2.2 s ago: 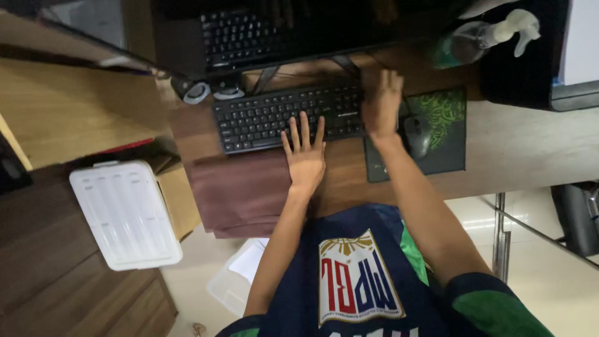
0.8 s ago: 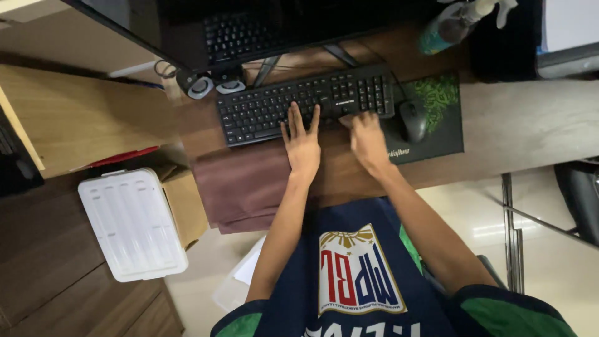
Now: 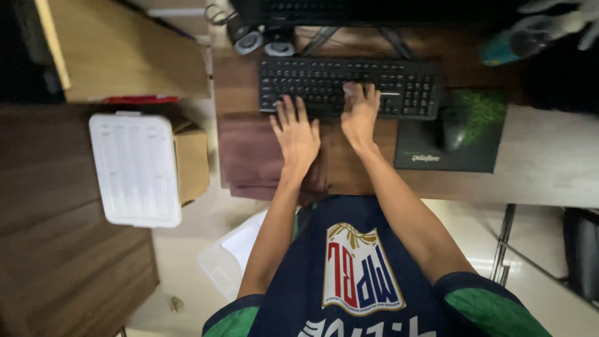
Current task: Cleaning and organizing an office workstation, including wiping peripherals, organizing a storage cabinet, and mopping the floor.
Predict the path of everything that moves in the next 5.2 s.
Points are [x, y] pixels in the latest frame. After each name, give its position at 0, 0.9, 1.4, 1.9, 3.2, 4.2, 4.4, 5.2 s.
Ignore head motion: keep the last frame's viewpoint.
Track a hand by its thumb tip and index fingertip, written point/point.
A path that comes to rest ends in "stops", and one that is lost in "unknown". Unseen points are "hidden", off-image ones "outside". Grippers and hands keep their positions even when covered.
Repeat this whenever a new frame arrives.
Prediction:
beige cleaning cloth: [350, 90] [370, 139] [348, 151] [348, 151] [402, 152] [527, 185] [519, 183] [528, 167]
left hand: [316, 121]/[297, 99] [349, 147]/[345, 122] [382, 160]/[387, 136] [382, 166]/[372, 133] [395, 164]/[397, 151] [505, 148]/[498, 145] [500, 147]/[494, 147] [501, 163]/[501, 162]
right hand: [350, 100]/[348, 87] [370, 144]/[371, 130] [404, 150]/[422, 130] [400, 168]/[420, 138] [404, 173]/[407, 142] [537, 185]/[537, 180] [530, 182]/[530, 181] [522, 173]/[536, 157]

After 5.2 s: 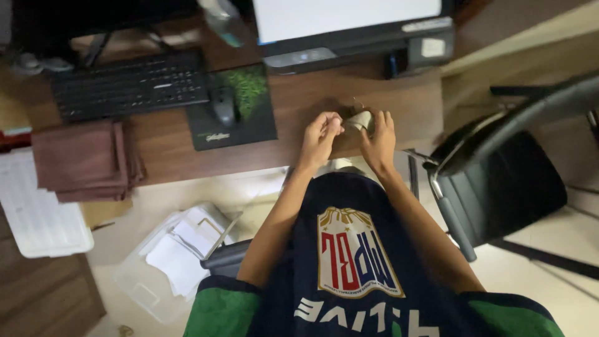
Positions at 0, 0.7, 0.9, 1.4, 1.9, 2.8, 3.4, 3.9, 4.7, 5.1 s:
beige cleaning cloth: [359, 122] [351, 123] [352, 124] [379, 121] [376, 130] [324, 106] [350, 121] [393, 128] [252, 201] [193, 207]
tiny white scrap: hidden [328, 116] [326, 122] [310, 124] [298, 125] stops
left hand: [338, 121]/[342, 120] [328, 117]/[331, 118] [324, 122]/[327, 124] [323, 120]/[327, 117] [333, 154]/[331, 143] [346, 162]/[328, 140] [348, 163]/[330, 140] [349, 162]/[330, 141] [253, 218]/[236, 214] [205, 227]/[200, 220]
right hand: [363, 128]/[370, 111] [363, 133]/[366, 113] [363, 136]/[364, 114] [386, 133]/[389, 111] [379, 156]/[377, 132] [340, 133]/[327, 113] [364, 148]/[357, 127] [396, 151]/[402, 118] [275, 206]/[261, 199] [219, 217]/[203, 208]

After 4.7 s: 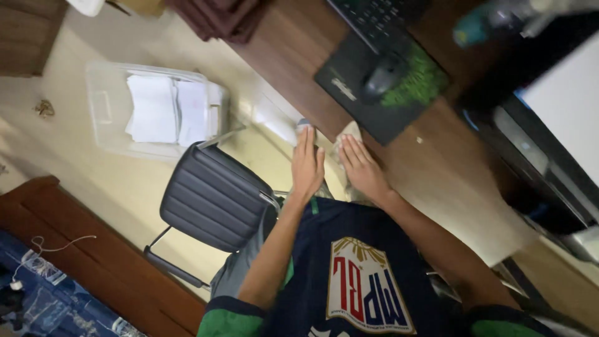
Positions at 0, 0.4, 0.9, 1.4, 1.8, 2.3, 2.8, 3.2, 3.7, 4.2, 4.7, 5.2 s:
beige cleaning cloth: [347, 140] [291, 75] [281, 56] [334, 139] [379, 186] [365, 168] [242, 105] [104, 43] outside outside outside outside
left hand: [322, 149]/[310, 127] [273, 101]/[268, 86] [262, 97]/[259, 84] [317, 154]/[318, 153] [370, 175]/[368, 178] [355, 153]/[354, 155] [245, 96]/[257, 97] [107, 40]/[109, 25] [64, 18]/outside outside outside outside
right hand: [346, 161]/[342, 143] [288, 107]/[284, 81] [281, 87]/[273, 60] [332, 164]/[327, 145] [380, 192]/[383, 175] [371, 171]/[376, 160] [232, 106]/[227, 92] [97, 32]/[86, 15] outside outside outside outside

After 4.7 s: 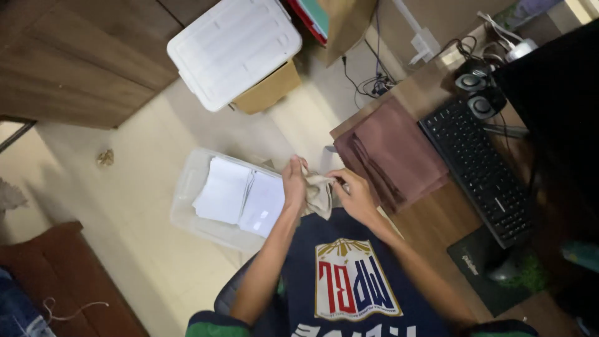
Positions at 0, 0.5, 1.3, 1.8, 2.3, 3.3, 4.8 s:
beige cleaning cloth: [318, 193] [406, 152] [560, 104] outside [587, 75] [523, 130] [322, 109]
green-capped aerosol can: [529, 9] [529, 9] [529, 9] [529, 47] [506, 58] [409, 144] [288, 102]
left hand: [293, 156]/[305, 169] [387, 132]/[391, 121] [548, 96]/[552, 91] outside [596, 50]/outside [516, 125]/[500, 96] [269, 43]/[269, 35]
right hand: [334, 181]/[330, 173] [420, 154]/[432, 133] [570, 112]/[589, 97] [598, 78]/outside [586, 82]/outside [530, 132]/[517, 116] [323, 95]/[319, 91]

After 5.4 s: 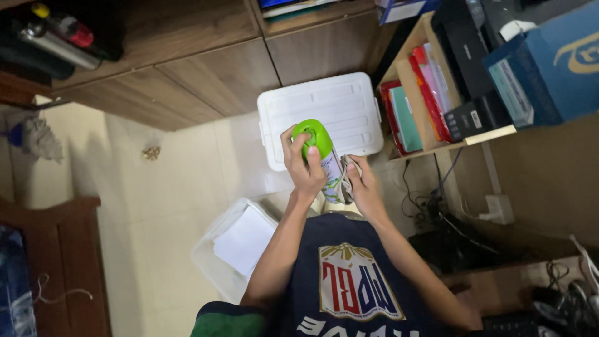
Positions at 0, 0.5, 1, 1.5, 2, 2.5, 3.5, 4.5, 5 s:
beige cleaning cloth: [345, 178] [314, 150] hidden hidden hidden [265, 141] [201, 124] [264, 163] [289, 159]
green-capped aerosol can: [324, 159] [300, 143] [285, 122] [270, 113] [262, 115] [254, 125] [181, 136] [227, 123] [256, 118]
left hand: [313, 145]/[308, 132] [309, 133]/[283, 115] [270, 113]/[269, 93] [259, 120]/[254, 103] [253, 123]/[248, 105] [256, 133]/[239, 109] [173, 130]/[187, 123] [215, 126]/[200, 107] [263, 122]/[236, 109]
right hand: [350, 165]/[346, 158] [307, 154]/[310, 118] [277, 120]/[300, 89] [265, 110]/[288, 79] [258, 112]/[279, 82] [257, 113]/[276, 88] [186, 136]/[211, 110] [278, 142]/[258, 136] [307, 141]/[294, 132]

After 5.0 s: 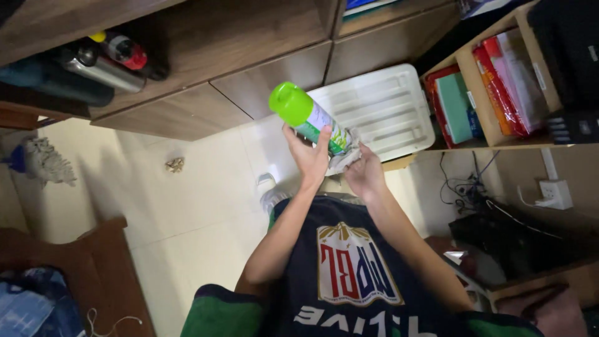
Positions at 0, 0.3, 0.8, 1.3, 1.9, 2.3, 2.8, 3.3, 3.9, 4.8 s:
beige cleaning cloth: [344, 160] [358, 167] [335, 117] [260, 114] [242, 150] [232, 138] [230, 121] [226, 98] [219, 80] [222, 99]
green-capped aerosol can: [314, 120] [322, 119] [314, 128] [245, 129] [204, 128] [182, 133] [178, 110] [192, 83] [193, 58] [181, 58]
left hand: [329, 125]/[298, 112] [329, 123]/[309, 107] [315, 122]/[310, 108] [229, 122]/[233, 116] [181, 127]/[182, 113] [147, 143]/[164, 119] [196, 106]/[164, 102] [206, 81]/[168, 73] [200, 56]/[172, 45] [206, 97]/[197, 89]
right hand: [363, 141]/[349, 132] [370, 147]/[358, 144] [330, 123]/[336, 98] [258, 110]/[257, 100] [238, 127]/[227, 126] [227, 121]/[216, 121] [224, 104]/[226, 103] [218, 80]/[214, 69] [210, 60]/[209, 43] [222, 84]/[224, 79]

